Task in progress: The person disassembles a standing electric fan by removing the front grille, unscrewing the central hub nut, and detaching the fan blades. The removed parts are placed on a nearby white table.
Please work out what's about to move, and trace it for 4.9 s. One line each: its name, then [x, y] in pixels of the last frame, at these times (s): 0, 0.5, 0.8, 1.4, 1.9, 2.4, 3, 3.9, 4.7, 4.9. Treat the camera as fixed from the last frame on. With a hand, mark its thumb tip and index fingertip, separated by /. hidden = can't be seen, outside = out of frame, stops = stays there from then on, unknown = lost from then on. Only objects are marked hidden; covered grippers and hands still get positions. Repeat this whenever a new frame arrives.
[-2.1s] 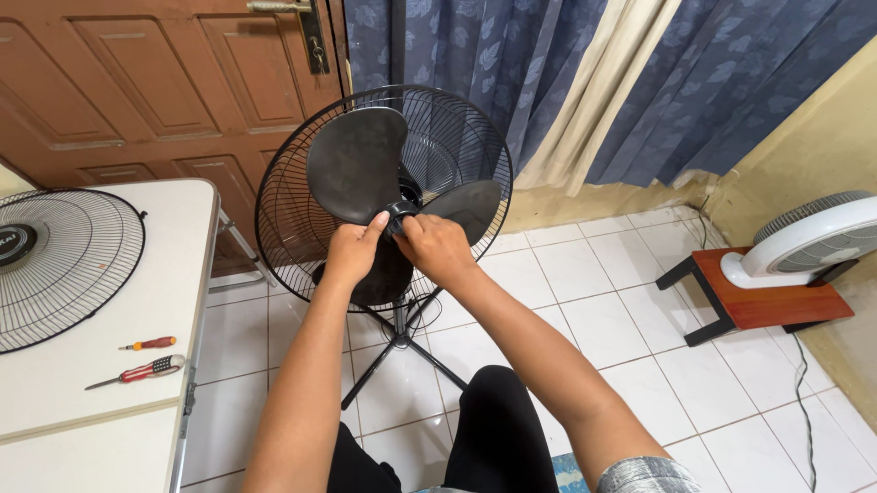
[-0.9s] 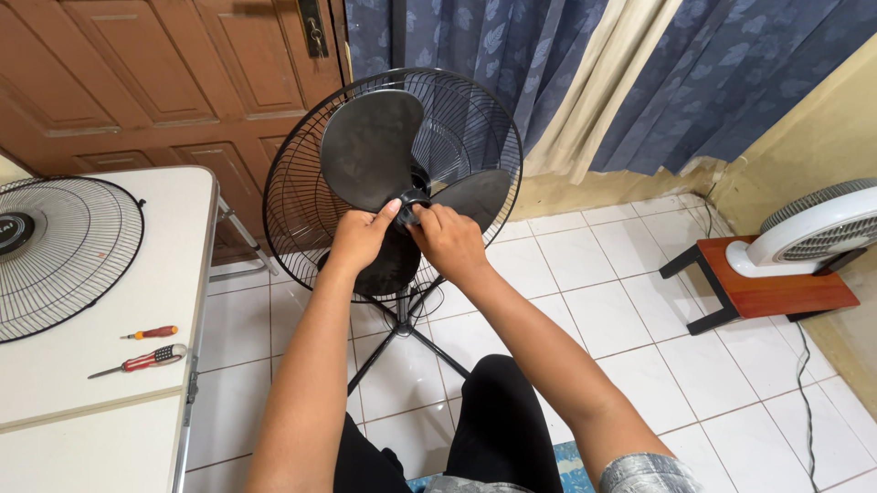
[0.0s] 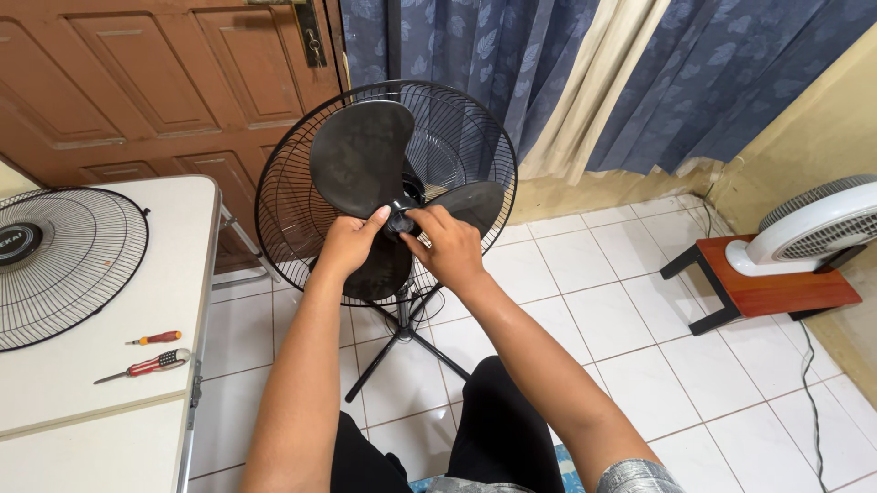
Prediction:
left hand: [385, 208]/[384, 230] [384, 208]/[378, 241] [381, 207]/[374, 241] [385, 205]/[375, 242] [378, 197]/[365, 236] [376, 200]/[360, 242] [379, 201]/[370, 239] [375, 201]/[375, 229] [377, 203]/[375, 232] [379, 202]/[370, 237]
right hand: [402, 235]/[412, 213] [405, 230]/[424, 218] [515, 196]/[530, 185] [501, 219]/[486, 229] [499, 220]/[483, 234] [493, 244]/[493, 230] [402, 234]/[397, 213] [395, 235]/[394, 212] [395, 236]/[401, 218] [389, 236]/[406, 227]

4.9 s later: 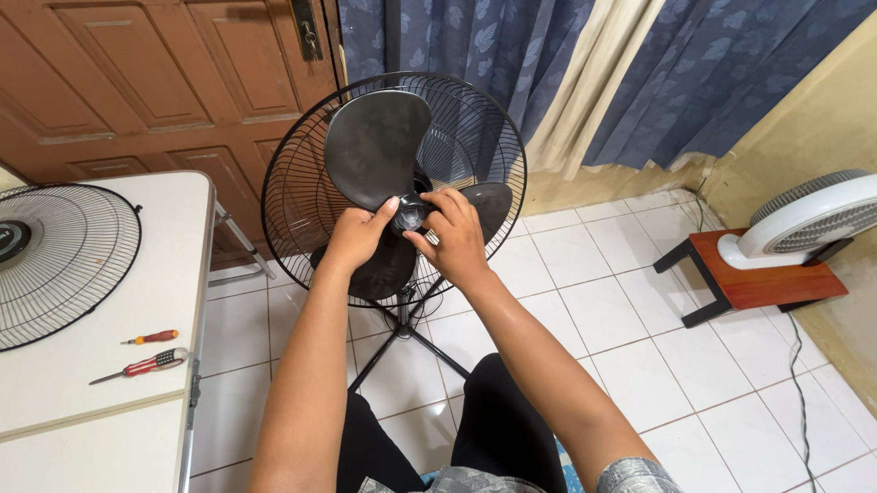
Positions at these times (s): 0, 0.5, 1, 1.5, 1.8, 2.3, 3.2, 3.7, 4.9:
left hand: [394, 200]/[384, 235] [393, 198]/[386, 229] [388, 197]/[388, 226] [387, 199]/[393, 217] [387, 200]/[393, 217] [387, 200]/[394, 215] [389, 202]/[395, 207] [386, 198]/[394, 207] [389, 207]/[389, 230]
right hand: [407, 236]/[424, 226] [406, 228]/[421, 217] [409, 231]/[416, 211] [408, 227]/[431, 222] [406, 227]/[419, 214] [408, 232]/[410, 210] [408, 228]/[413, 212] [405, 227]/[422, 214] [411, 215]/[419, 200]

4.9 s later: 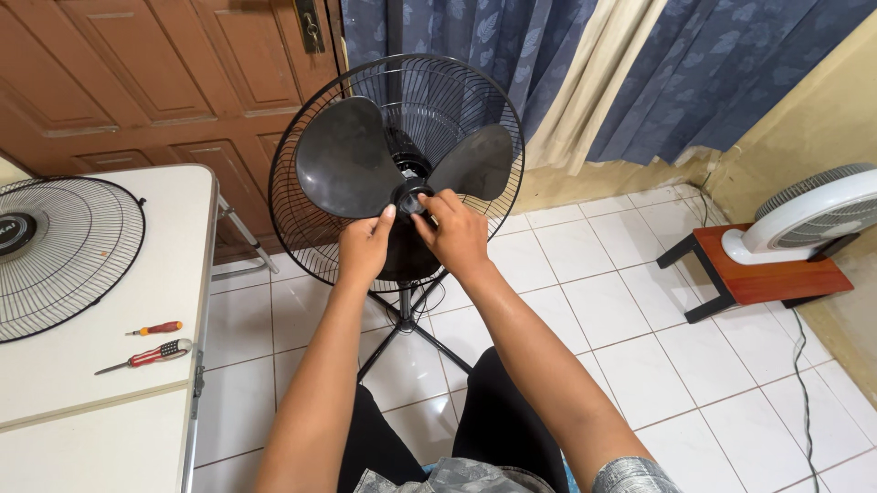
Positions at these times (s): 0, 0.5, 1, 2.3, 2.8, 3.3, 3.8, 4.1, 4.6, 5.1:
left hand: [392, 206]/[391, 229] [377, 201]/[403, 172] [384, 234]/[382, 181] [391, 240]/[380, 190] [392, 237]/[379, 185] [392, 237]/[377, 187] [262, 207]/[275, 199] [262, 205]/[289, 198] [263, 191]/[293, 201] [263, 191]/[295, 207]

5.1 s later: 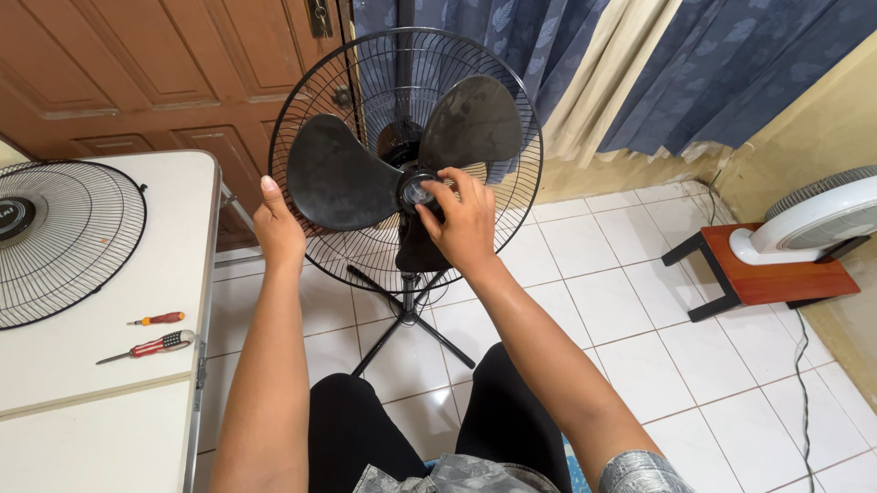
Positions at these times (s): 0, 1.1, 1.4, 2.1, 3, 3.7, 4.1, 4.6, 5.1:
left hand: [266, 179]/[299, 196] [355, 199]/[349, 174] [397, 215]/[398, 161] [398, 218]/[396, 168] [403, 220]/[393, 169] stops
right hand: [420, 207]/[427, 184] [418, 200]/[431, 180] [419, 203]/[433, 188] [414, 207]/[429, 189] [416, 206]/[429, 186] [422, 214]/[421, 185] [419, 212]/[433, 196] [415, 212]/[432, 202] [415, 211]/[423, 190]

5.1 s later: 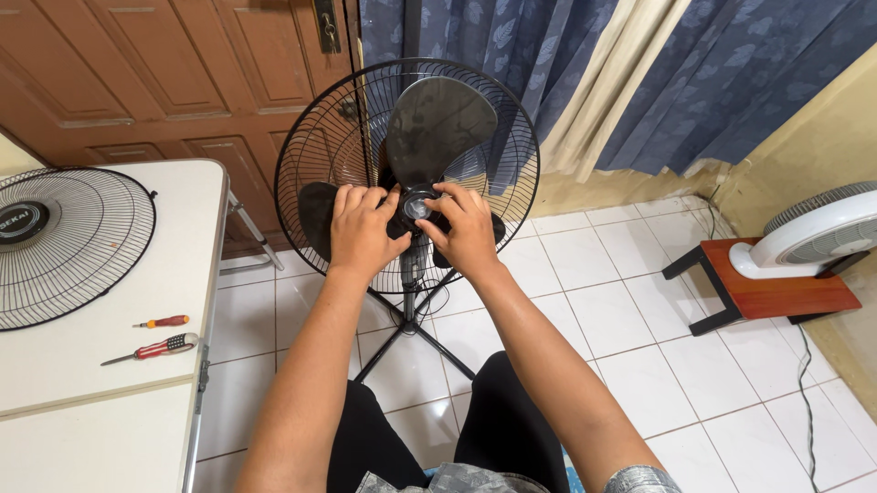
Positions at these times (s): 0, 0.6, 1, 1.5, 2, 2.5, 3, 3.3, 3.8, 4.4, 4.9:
translucent plastic hub nut: [418, 205] [416, 207] [416, 207] [419, 204] [421, 206] [438, 213] [440, 238] [399, 261] [291, 334] [177, 445] outside
left hand: [407, 234]/[398, 189] [405, 234]/[396, 189] [406, 235]/[397, 189] [408, 232]/[397, 187] [407, 232]/[396, 187] [410, 237]/[390, 186] [399, 253]/[383, 218] [388, 291]/[371, 251] [306, 347]/[285, 314] [207, 434]/[176, 415] outside
right hand: [420, 224]/[428, 203] [420, 225]/[431, 212] [423, 226]/[422, 199] [412, 220]/[432, 205] [419, 220]/[436, 207] [436, 226]/[451, 210] [442, 247]/[448, 229] [412, 265]/[407, 250] [316, 331]/[309, 307] [218, 420]/[202, 400] outside

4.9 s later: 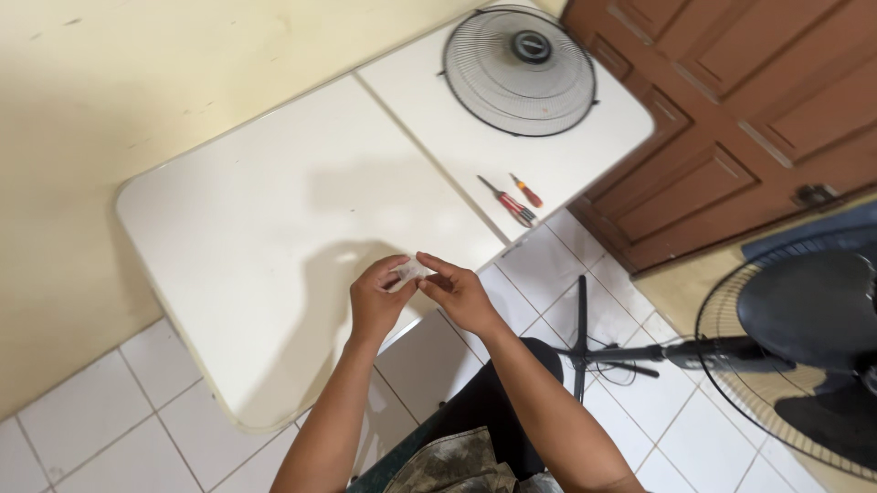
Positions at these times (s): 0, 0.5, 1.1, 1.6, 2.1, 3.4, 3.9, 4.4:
translucent plastic hub nut: [408, 273] [298, 297] [291, 292] [294, 287] [288, 282] hidden hidden hidden
black three-blade fan propeller: [861, 364] [861, 364] [861, 364] [861, 364] [861, 364] [861, 364] [861, 364] [843, 346]
left hand: [416, 279]/[408, 257] [316, 297]/[301, 285] [306, 292]/[288, 278] [308, 290]/[287, 275] [360, 282]/[351, 266] [645, 324]/[651, 308] [740, 355]/[753, 334] [828, 348]/[839, 309]
right hand: [422, 283]/[418, 257] [381, 287]/[377, 272] [343, 302]/[338, 279] [362, 293]/[358, 270] [409, 278]/[407, 252] [716, 369]/[743, 351] [831, 428]/[863, 420] [852, 383]/[861, 377]

